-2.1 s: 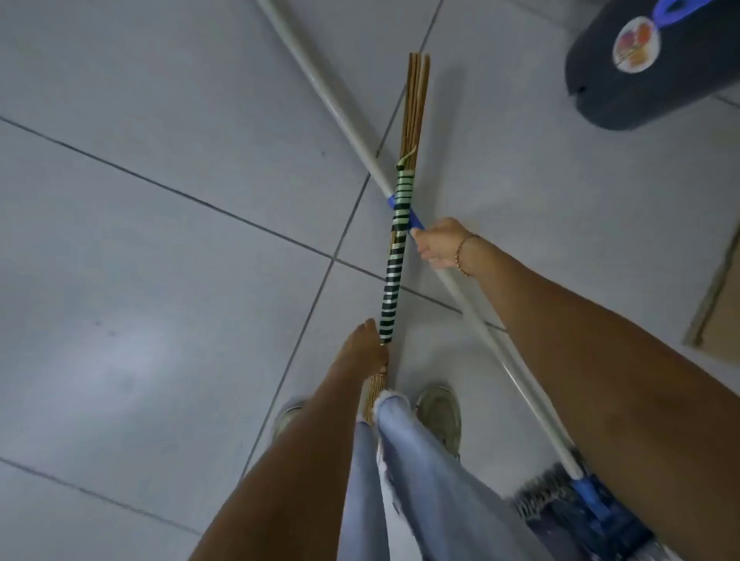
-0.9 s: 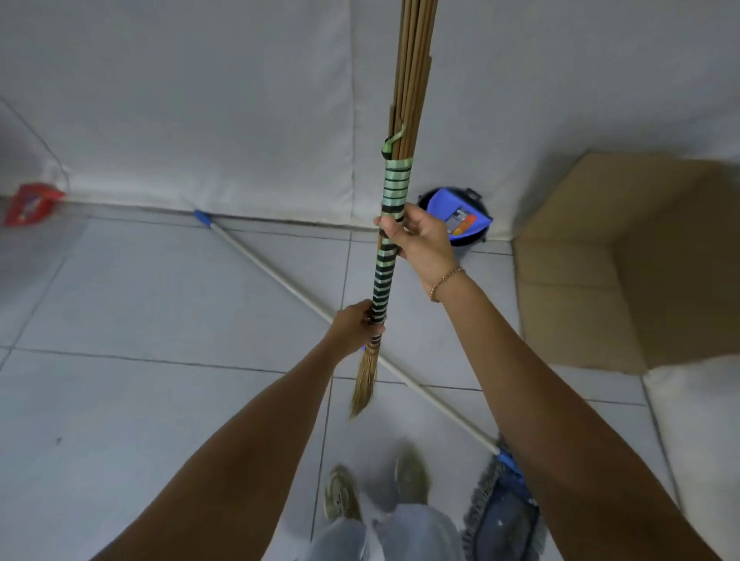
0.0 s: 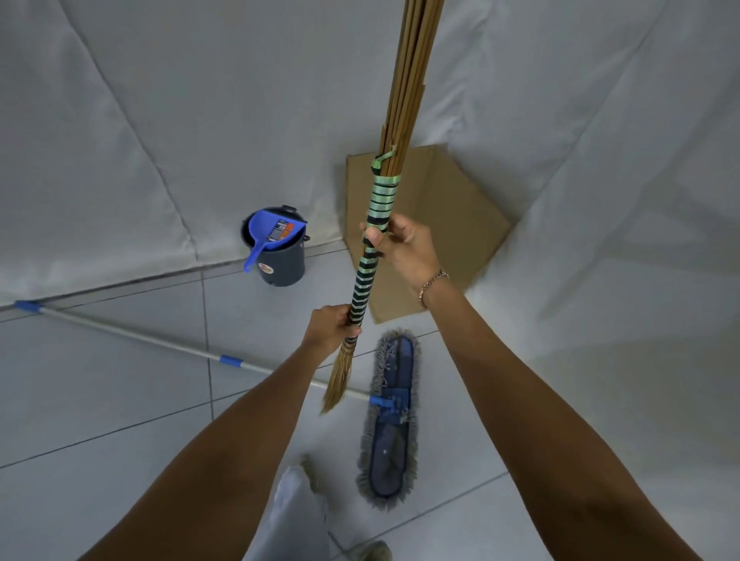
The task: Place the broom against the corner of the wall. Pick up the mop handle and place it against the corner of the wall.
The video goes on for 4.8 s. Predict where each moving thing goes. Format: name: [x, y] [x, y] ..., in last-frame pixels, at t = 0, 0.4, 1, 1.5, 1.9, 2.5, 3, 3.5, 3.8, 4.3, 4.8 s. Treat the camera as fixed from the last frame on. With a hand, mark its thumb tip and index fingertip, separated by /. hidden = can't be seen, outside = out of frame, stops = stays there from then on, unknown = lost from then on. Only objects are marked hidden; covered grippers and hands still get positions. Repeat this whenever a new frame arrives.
straw broom with green-black striped handle: [365, 278] [385, 224] [421, 159] [482, 136] [474, 131] [452, 138] [435, 148] [433, 153] [436, 153] [408, 213] [408, 213]
left hand: [357, 340]/[357, 329] [376, 275]/[374, 269] [409, 206]/[408, 201] [472, 174]/[467, 172] [467, 166]/[464, 166] [444, 170]/[444, 170] [431, 173]/[427, 173] [419, 181]/[411, 183] [422, 176]/[418, 179] [422, 180]/[417, 183] [431, 298]/[422, 304]
right hand: [367, 237]/[368, 225] [392, 185]/[394, 177] [431, 121]/[430, 116] [495, 102]/[492, 99] [485, 97]/[480, 95] [456, 113]/[456, 109] [438, 127]/[439, 127] [430, 141]/[433, 145] [441, 143]/[441, 147] [434, 175]/[431, 181] [429, 258]/[440, 264]

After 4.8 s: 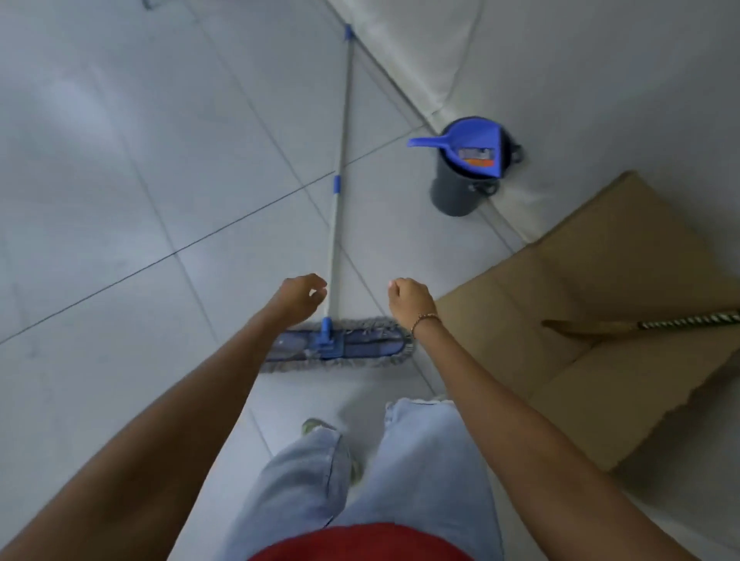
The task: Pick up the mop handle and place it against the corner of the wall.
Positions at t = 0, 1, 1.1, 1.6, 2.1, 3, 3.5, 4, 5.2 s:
blue flat mop with white handle: [338, 184] [338, 184] [338, 184] [338, 184] [338, 184] [338, 184] [339, 185] [354, 120] [433, 24]
left hand: [322, 293]/[322, 288] [89, 207]/[102, 204] [84, 180]/[96, 180] [129, 76]/[142, 83] [204, 30]/[220, 41] [320, 70]/[326, 72] [346, 156]/[342, 154] [369, 66]/[369, 66] outside
right hand: [395, 284]/[393, 305] [148, 194]/[148, 208] [147, 172]/[148, 187] [187, 97]/[195, 107] [240, 67]/[242, 80] [340, 110]/[339, 117] [332, 198]/[342, 203] [349, 154]/[352, 153] [418, 89]/[421, 95]

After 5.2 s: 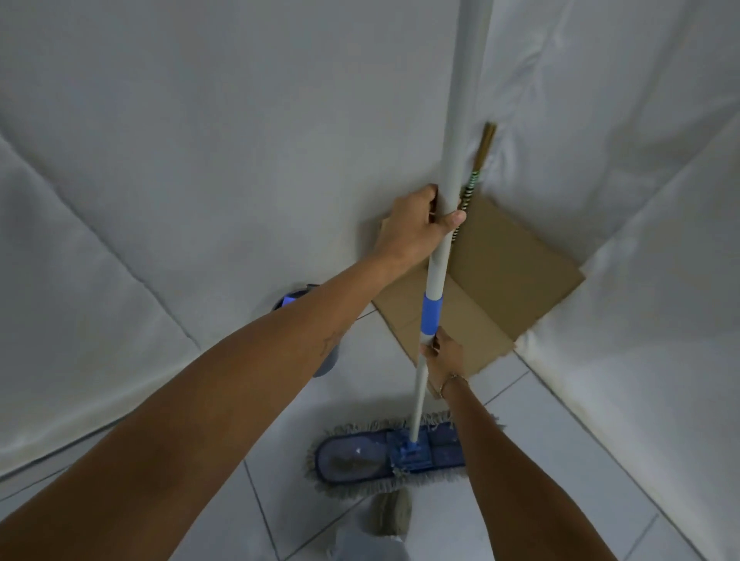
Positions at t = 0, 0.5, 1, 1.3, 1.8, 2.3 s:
blue flat mop with white handle: [431, 315] [488, 243] [474, 194] [469, 169] [456, 164] [445, 176]
left hand: [459, 215]/[447, 209] [525, 149]/[515, 142] [499, 118]/[492, 111] [488, 97]/[482, 90] [470, 103]/[461, 100] [456, 127]/[444, 123]
right hand: [423, 346]/[426, 343] [471, 277]/[472, 271] [461, 226]/[462, 221] [458, 201]/[458, 197] [449, 195]/[446, 192] [437, 206]/[436, 204]

